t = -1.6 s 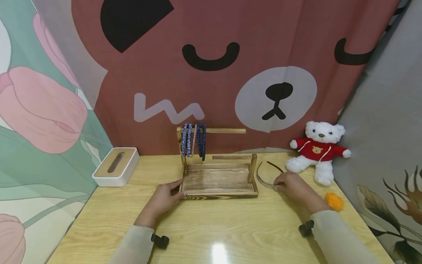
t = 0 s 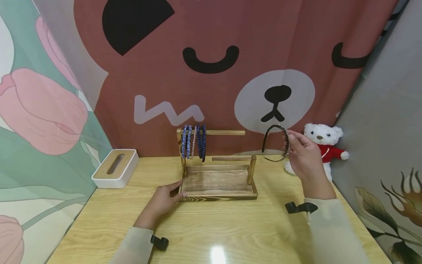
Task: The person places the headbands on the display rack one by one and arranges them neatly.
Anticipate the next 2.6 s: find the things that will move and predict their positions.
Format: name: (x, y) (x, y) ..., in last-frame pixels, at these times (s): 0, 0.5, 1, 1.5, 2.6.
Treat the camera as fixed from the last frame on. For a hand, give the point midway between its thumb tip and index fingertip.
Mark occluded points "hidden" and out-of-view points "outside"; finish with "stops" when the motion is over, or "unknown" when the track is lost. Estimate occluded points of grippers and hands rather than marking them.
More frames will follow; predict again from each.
thin black rhinestone headband: (278, 143) (269, 136) (237, 134) (213, 139) (207, 141)
right hand: (291, 134) (279, 126) (245, 123) (217, 129) (213, 137)

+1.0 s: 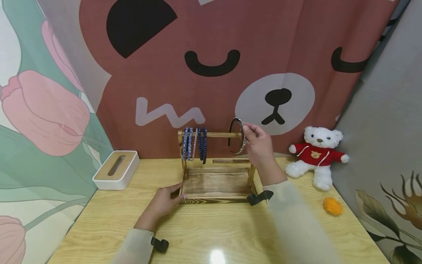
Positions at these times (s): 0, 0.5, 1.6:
thin black rhinestone headband: (238, 136) (215, 141) (209, 143)
right hand: (246, 125) (218, 131) (214, 139)

